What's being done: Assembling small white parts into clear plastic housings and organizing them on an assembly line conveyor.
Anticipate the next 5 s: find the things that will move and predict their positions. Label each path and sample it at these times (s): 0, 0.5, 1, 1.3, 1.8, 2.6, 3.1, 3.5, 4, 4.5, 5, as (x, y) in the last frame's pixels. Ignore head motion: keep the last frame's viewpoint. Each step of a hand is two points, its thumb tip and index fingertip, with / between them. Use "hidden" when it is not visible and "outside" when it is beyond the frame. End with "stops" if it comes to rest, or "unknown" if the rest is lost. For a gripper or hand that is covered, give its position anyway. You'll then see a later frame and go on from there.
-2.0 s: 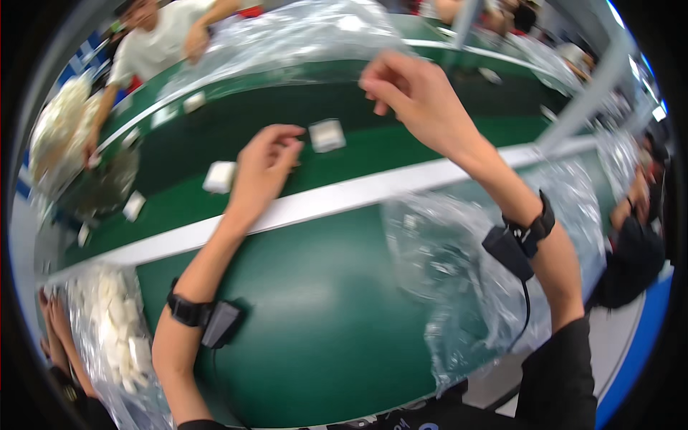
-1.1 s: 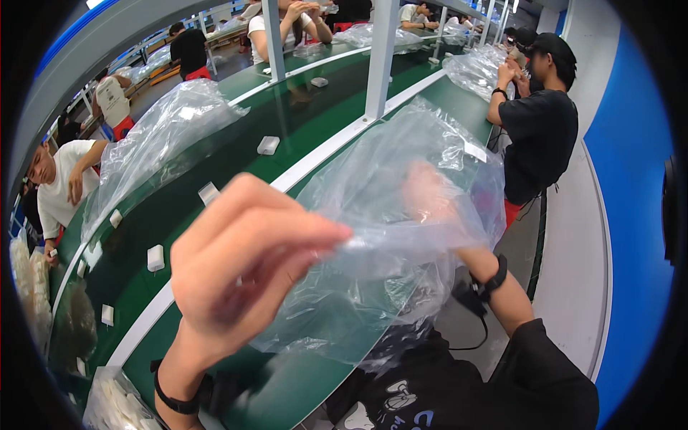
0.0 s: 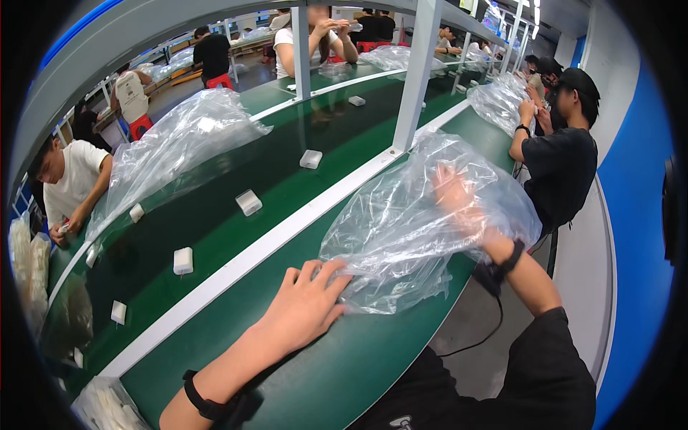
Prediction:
large clear plastic bag: (425, 226) (383, 270) stops
white charger plug: (183, 260) (183, 260) (183, 260) (187, 232) (186, 237) (186, 243) (186, 247) (186, 249) (182, 250) (183, 241) (183, 242)
clear plastic sleeve: hidden hidden hidden (232, 214) (226, 225) (224, 227) (223, 229) (224, 232) (228, 228) (221, 228) (217, 230)
left hand: (341, 309)/(347, 277) (320, 327)/(340, 306) (216, 258)/(193, 237) (222, 245)/(210, 214) (207, 241)/(204, 226) (206, 238)/(203, 230) (204, 237)/(205, 233) (205, 239)/(207, 237) (206, 238)/(209, 233) (209, 241)/(209, 233) (201, 239)/(204, 235)
right hand: (439, 190)/(438, 176) (150, 317)/(175, 299) (219, 200)/(221, 218) (228, 203)/(226, 204) (218, 228)/(212, 223) (219, 231)/(213, 224) (220, 233)/(213, 221) (220, 237)/(213, 227) (222, 233)/(214, 225) (221, 236)/(212, 222) (221, 218)/(208, 220)

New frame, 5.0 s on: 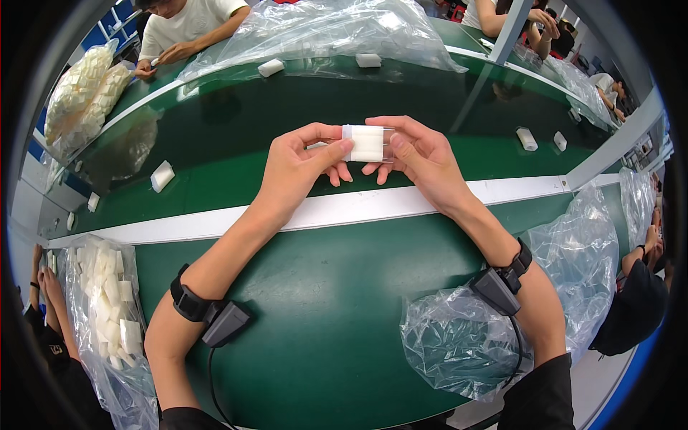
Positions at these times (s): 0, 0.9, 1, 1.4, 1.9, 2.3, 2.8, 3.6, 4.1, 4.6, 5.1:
white charger plug: (363, 143) (365, 135) (365, 136) (371, 142) (374, 154) (373, 152) (371, 145) (370, 159) (361, 154) (368, 139) (356, 151)
clear plastic sleeve: (375, 144) (370, 135) (370, 136) (373, 142) (376, 154) (375, 152) (374, 145) (373, 159) (361, 154) (368, 139) (356, 151)
left hand: (348, 143)/(351, 139) (355, 161)/(352, 114) (353, 161)/(351, 116) (356, 154)/(358, 120) (352, 160)/(356, 150) (352, 158)/(356, 152) (349, 151)/(349, 133) (351, 161)/(351, 157) (355, 182)/(352, 138) (360, 172)/(356, 118) (362, 180)/(357, 122)
right hand: (392, 134)/(368, 124) (379, 155)/(374, 109) (378, 156)/(373, 110) (379, 150)/(373, 125) (376, 154)/(370, 142) (376, 157)/(370, 147) (377, 156)/(371, 129) (374, 160)/(369, 146) (371, 171)/(367, 130) (372, 169)/(377, 120) (372, 180)/(365, 126)

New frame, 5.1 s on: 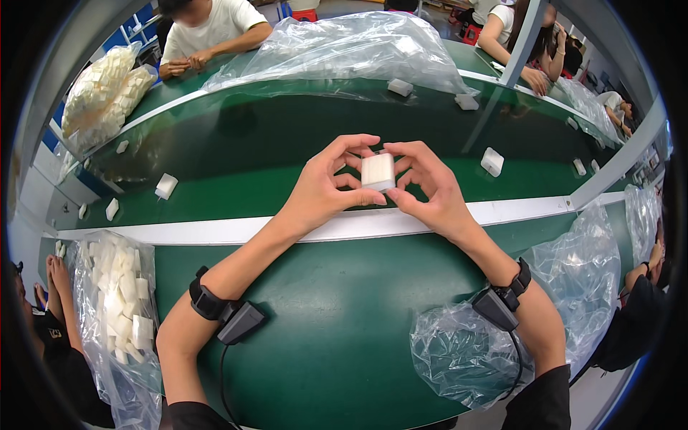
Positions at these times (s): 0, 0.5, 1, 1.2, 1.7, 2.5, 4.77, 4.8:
large clear plastic bag: (525, 317) (525, 317) (525, 317) (525, 317) (536, 323) (558, 330) (516, 327) (516, 327)
white charger plug: (377, 172) (383, 174) (376, 169) (391, 150) (502, 136) stops
clear plastic sleeve: (377, 172) (383, 174) (376, 169) (391, 150) (502, 136) stops
white charger plug: (233, 176) (233, 176) (233, 176) (233, 176) (432, 235) (477, 389) (352, 153) (352, 154)
left hand: (380, 199)/(378, 145) (382, 197)/(361, 188) (378, 191)/(378, 146) (388, 195)/(369, 124) (404, 233)/(415, 208) (438, 383)/(467, 352) (351, 154)/(350, 147) (352, 155)/(350, 147)
right hand: (390, 199)/(384, 149) (392, 197)/(392, 157) (392, 191)/(388, 144) (401, 177)/(402, 134) (517, 353)/(524, 341) (509, 350)/(522, 324) (383, 155)/(374, 139) (383, 156)/(373, 140)

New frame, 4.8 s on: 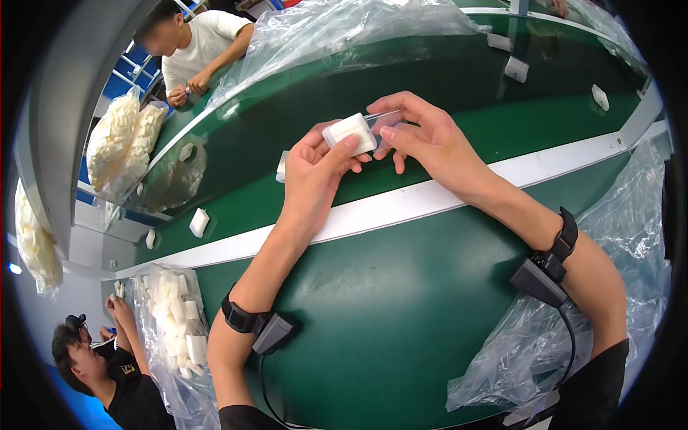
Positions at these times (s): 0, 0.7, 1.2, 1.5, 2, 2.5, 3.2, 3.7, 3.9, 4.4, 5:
white charger plug: (349, 135) (355, 145) (364, 128) (380, 126) (379, 124) (376, 129) (379, 138) (383, 126) (380, 124) (376, 137) (386, 148)
clear plastic sleeve: (385, 126) (390, 124) (403, 117) (391, 124) (387, 122) (382, 128) (383, 136) (389, 124) (385, 123) (380, 136) (388, 147)
left hand: (352, 136)/(352, 126) (357, 135)/(358, 131) (350, 125)/(352, 119) (361, 140)/(359, 137) (362, 144)/(349, 102) (355, 151)/(350, 116) (349, 153)/(350, 134) (357, 146)/(355, 124) (347, 131)/(342, 106) (346, 141)/(350, 129) (357, 160)/(360, 132)
right hand: (384, 128)/(372, 112) (381, 137)/(371, 114) (386, 130)/(373, 108) (382, 132)/(370, 107) (378, 146)/(368, 100) (384, 145)/(372, 115) (379, 141)/(371, 125) (376, 142)/(366, 117) (382, 139)/(373, 111) (379, 142)/(374, 123) (378, 151)/(370, 131)

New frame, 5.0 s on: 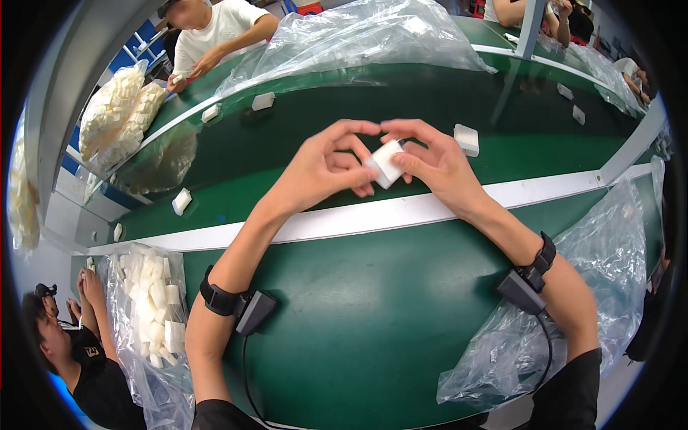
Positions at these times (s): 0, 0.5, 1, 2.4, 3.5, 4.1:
large clear plastic bag: (552, 317) (552, 317) (552, 317) (566, 321) (578, 324) (569, 291)
white charger plug: (386, 163) (385, 157) (381, 151) (569, 135) stops
clear plastic sleeve: (386, 163) (385, 157) (381, 151) (569, 135) stops
white charger plug: (231, 195) (231, 195) (231, 195) (383, 160) hidden (447, 311)
left hand: (372, 167)/(376, 142) (382, 182)/(375, 142) (385, 180)/(380, 123) (386, 173)/(382, 136) (553, 365)/(548, 360) (476, 391)/(533, 382)
right hand: (392, 161)/(386, 143) (392, 182)/(386, 136) (395, 179)/(389, 124) (537, 411)/(543, 392) (585, 300)/(601, 284) (609, 201)/(621, 179)

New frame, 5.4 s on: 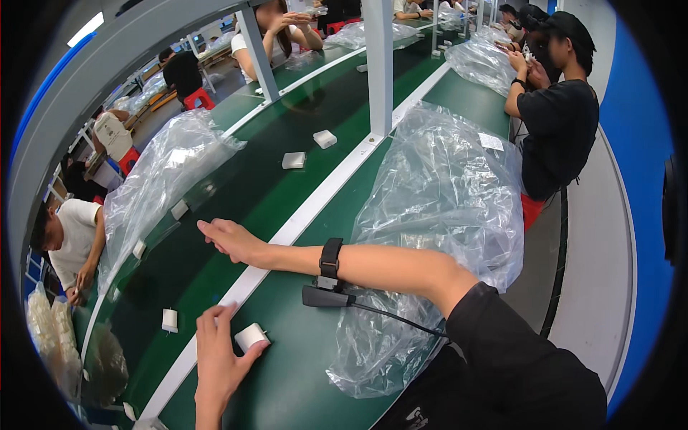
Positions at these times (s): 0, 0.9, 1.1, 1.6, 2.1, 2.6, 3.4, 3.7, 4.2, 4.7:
white charger plug: (252, 339) (189, 280) (193, 279) (192, 283) (194, 285) (196, 290) (197, 284) stops
clear plastic sleeve: hidden (211, 243) (212, 245) (210, 264) (213, 265) (212, 269) (214, 265) (215, 265) (216, 264) (209, 274)
left hand: (257, 338)/(235, 317) (196, 282)/(184, 262) (198, 279)/(192, 264) (198, 282)/(192, 266) (201, 282)/(198, 270) (194, 279)/(201, 280) (197, 283)/(197, 282) (197, 283)/(197, 282) (198, 284)/(199, 277) (207, 290)/(199, 277)
right hand: (198, 224)/(212, 244) (207, 245)/(209, 244) (211, 249)/(206, 245) (206, 259)/(199, 254) (209, 267)/(199, 260) (211, 274)/(199, 262) (211, 271)/(200, 260) (211, 271)/(200, 259) (212, 270)/(202, 261) (213, 283)/(198, 268)

